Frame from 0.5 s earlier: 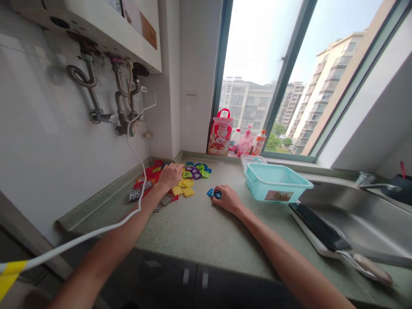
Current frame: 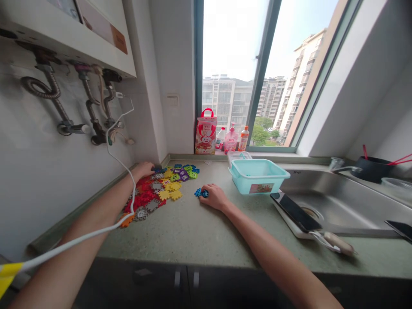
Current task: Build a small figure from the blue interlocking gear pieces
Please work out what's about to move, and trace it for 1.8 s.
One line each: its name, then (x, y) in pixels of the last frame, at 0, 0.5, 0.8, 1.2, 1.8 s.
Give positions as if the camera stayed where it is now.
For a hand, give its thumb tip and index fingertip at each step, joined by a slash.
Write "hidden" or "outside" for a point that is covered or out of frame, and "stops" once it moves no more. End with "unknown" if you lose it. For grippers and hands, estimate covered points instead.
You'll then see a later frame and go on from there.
blue interlocking gear cluster: (202, 193) (202, 191) (215, 184) (206, 191) (205, 198)
blue gear piece: (157, 170) (181, 185) (199, 197) (198, 200) (194, 205)
right hand: (201, 197)/(201, 193) (202, 196)/(202, 192) (213, 189)/(212, 186) (207, 194)/(205, 189) (206, 204)/(201, 198)

